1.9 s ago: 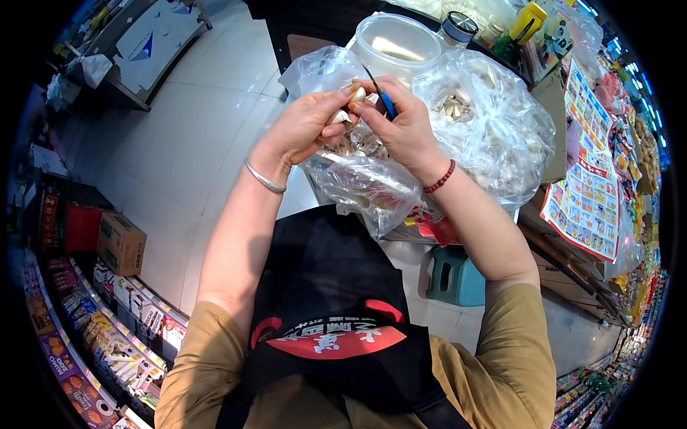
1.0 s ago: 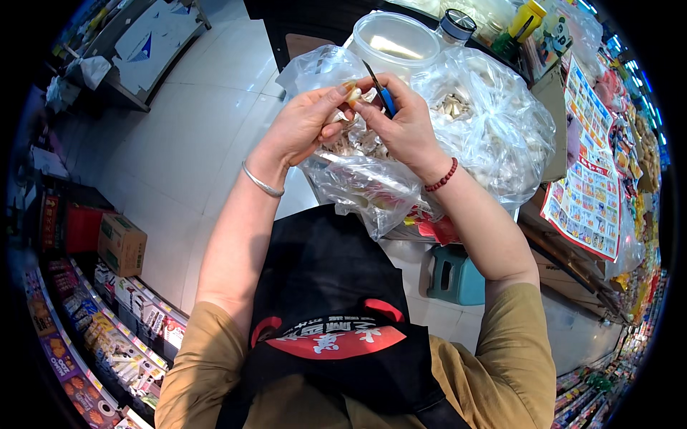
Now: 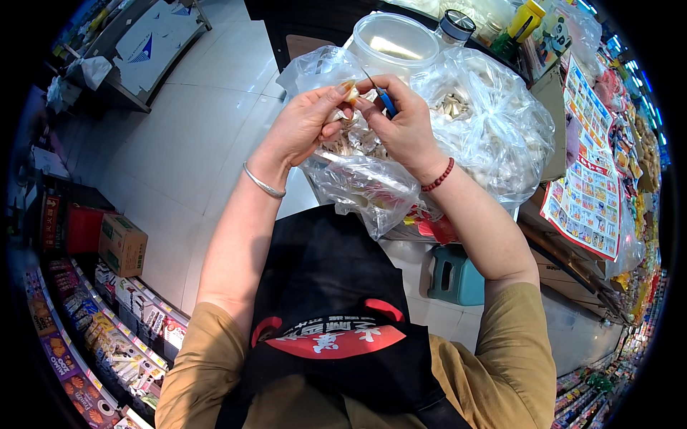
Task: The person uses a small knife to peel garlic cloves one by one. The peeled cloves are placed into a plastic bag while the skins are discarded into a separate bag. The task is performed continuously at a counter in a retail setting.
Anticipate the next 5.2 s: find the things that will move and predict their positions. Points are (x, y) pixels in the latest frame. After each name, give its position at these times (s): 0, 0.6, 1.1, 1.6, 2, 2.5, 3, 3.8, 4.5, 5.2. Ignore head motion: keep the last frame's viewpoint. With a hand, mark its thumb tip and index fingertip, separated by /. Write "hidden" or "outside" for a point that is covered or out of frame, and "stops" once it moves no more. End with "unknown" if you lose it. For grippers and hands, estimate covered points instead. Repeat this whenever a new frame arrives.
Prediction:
blue and black utility knife: (385, 100) (385, 101) (393, 95) (394, 94) (395, 91) (394, 90) (437, 64) (387, 94) (398, 89) (391, 96)
plump garlic clove: (335, 115) (334, 114) (334, 112) hidden hidden hidden hidden (355, 95) (369, 96) (365, 106)
left hand: (340, 85)/(356, 101) (337, 83)/(356, 99) (335, 80)/(356, 97) (347, 91)/(355, 92) (345, 93)/(354, 95) (344, 92)/(353, 97) (348, 89)/(362, 96) (346, 91)/(357, 86) (350, 95)/(359, 99) (359, 112)/(361, 107)
right hand: (360, 104)/(364, 89) (360, 104)/(365, 95) (361, 103)/(361, 90) (363, 97)/(362, 91) (365, 93)/(360, 92) (370, 91)/(358, 94) (409, 55)/(399, 49) (356, 104)/(358, 99) (374, 92)/(370, 89) (368, 95)/(366, 102)

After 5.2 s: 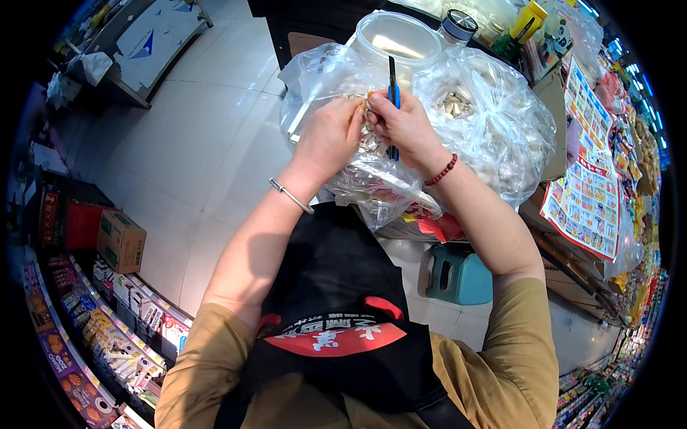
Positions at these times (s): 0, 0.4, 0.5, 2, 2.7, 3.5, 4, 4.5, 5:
blue and black utility knife: (394, 94) (392, 97) (393, 96) (397, 92) (383, 99) (390, 101) (388, 109) (378, 108) (378, 105)
plump garlic clove: (367, 103) (365, 105) (365, 104) (374, 103) (360, 106) (361, 104) (364, 114) (360, 116) (353, 108)
left hand: (362, 109)/(364, 104) (361, 108)/(360, 110) (362, 107)/(361, 112) (357, 105)/(366, 108) (363, 111)/(366, 91) (357, 112)/(356, 101) (358, 120)/(356, 109) (354, 124)/(354, 114) (351, 119)/(349, 105)
right hand: (370, 93)/(369, 100) (368, 97)/(372, 102) (369, 97)/(373, 102) (379, 82)/(371, 97) (364, 106)/(361, 78) (370, 106)/(366, 108) (372, 116)/(373, 123) (367, 118)/(369, 123) (369, 111)/(374, 113)

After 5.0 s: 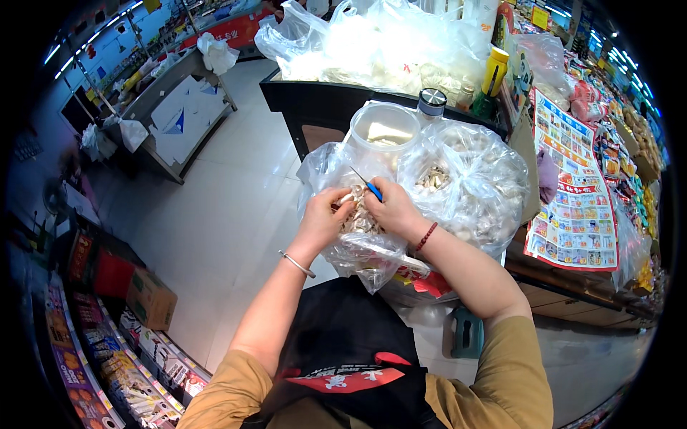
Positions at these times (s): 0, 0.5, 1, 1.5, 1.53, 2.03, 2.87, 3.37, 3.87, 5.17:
left hand: (352, 204)/(350, 192) (352, 202)/(351, 194) (353, 205)/(348, 207) (355, 208)/(348, 208) (354, 207)/(348, 208) (353, 206)/(351, 202) (353, 203)/(351, 198) (354, 204)/(350, 202) (354, 204)/(350, 202) (358, 206)/(352, 208)
right hand: (365, 196)/(371, 196) (359, 194)/(363, 191) (370, 206)/(384, 206) (372, 207)/(382, 205) (372, 208)/(382, 205) (375, 210)/(382, 210) (373, 205)/(383, 206) (371, 208)/(380, 209) (370, 208)/(380, 207) (375, 207)/(384, 205)

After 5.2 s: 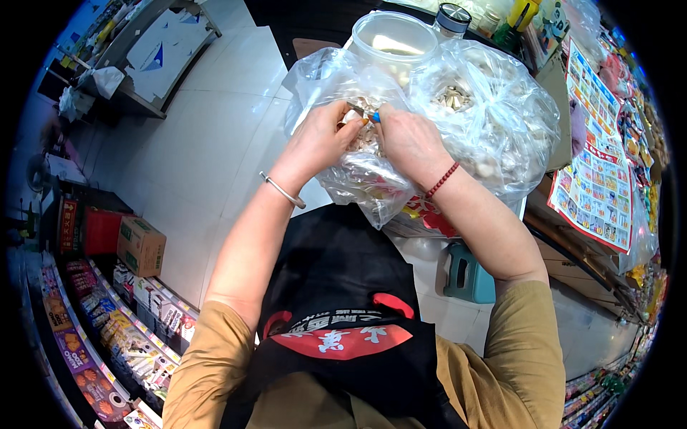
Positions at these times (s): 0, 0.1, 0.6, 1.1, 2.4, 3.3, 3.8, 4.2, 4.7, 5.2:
blue and black utility knife: (375, 117) (374, 116) (378, 119) (394, 105) (399, 98) (409, 92) (395, 103) (386, 109) (397, 104) (387, 108)
plump garlic clove: (350, 116) (349, 115) (351, 112) (338, 105) (375, 109) (385, 89) (372, 105) (369, 107) (379, 93) (368, 104)
left hand: (360, 121)/(352, 124) (358, 120)/(351, 121) (356, 120)/(353, 111) (345, 112)/(345, 107) (358, 114)/(363, 110) (357, 116)/(355, 117) (354, 111)/(361, 110) (354, 111)/(357, 112) (356, 112)/(355, 115) (348, 106)/(359, 107)
right hand: (380, 125)/(391, 124) (379, 125)/(390, 124) (378, 127)/(388, 131) (374, 112)/(376, 115) (380, 100)/(365, 104) (379, 93)/(376, 82) (369, 113)/(367, 99) (369, 119)/(368, 98) (376, 107)/(379, 89) (372, 117)/(360, 94)

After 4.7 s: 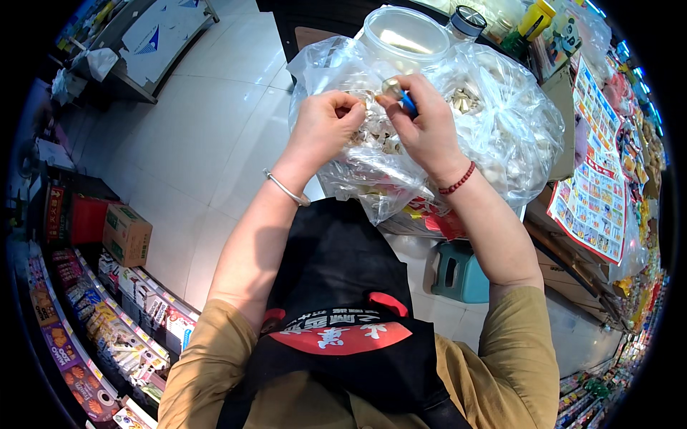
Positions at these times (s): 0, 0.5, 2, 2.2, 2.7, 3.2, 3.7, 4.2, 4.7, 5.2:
blue and black utility knife: (408, 102) (397, 105) (409, 93) (407, 95) (399, 99) (414, 94) (421, 89) (413, 90) (407, 93) (421, 89)
plump garlic clove: (391, 89) (377, 100) (379, 96) (378, 92) (374, 97) (383, 88) (387, 88) (377, 90) (374, 89) (392, 82)
left hand: (364, 107)/(362, 110) (357, 100)/(367, 102) (361, 97)/(368, 95) (360, 97)/(366, 97) (360, 101)/(363, 102) (358, 102)/(356, 103) (358, 99)/(353, 95) (365, 103)/(368, 85) (360, 104)/(363, 85) (358, 102)/(361, 92)
right hand: (386, 104)/(391, 86) (381, 113)/(370, 89) (386, 94)/(372, 89) (382, 96)/(369, 86) (378, 107)/(369, 93) (386, 93)/(378, 83) (394, 85)/(385, 76) (387, 85)/(374, 77) (376, 94)/(376, 86) (396, 82)/(387, 70)

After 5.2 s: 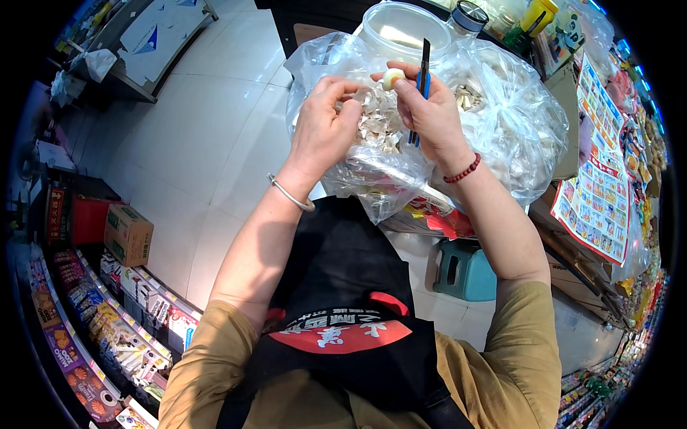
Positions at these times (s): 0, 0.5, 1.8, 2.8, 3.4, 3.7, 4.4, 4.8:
blue and black utility knife: (422, 86) (408, 92) (426, 85) (411, 92) (401, 97) (405, 91) (415, 85) (397, 98)
plump garlic clove: (393, 78) (380, 86) (396, 80) (378, 92) (374, 94) (382, 90) (385, 79) (377, 87)
left hand: (358, 100)/(361, 90) (368, 103)/(366, 97) (365, 96)/(364, 87) (368, 107)/(371, 105) (364, 106)/(367, 107) (359, 102)/(362, 106) (373, 84)/(383, 83) (375, 92)/(382, 93)
right hand: (396, 79)/(388, 67) (383, 90)/(379, 76) (409, 76)/(394, 68) (388, 92)/(375, 81) (377, 104)/(370, 89) (385, 93)/(376, 89) (391, 83)/(381, 67) (375, 107)/(374, 77)

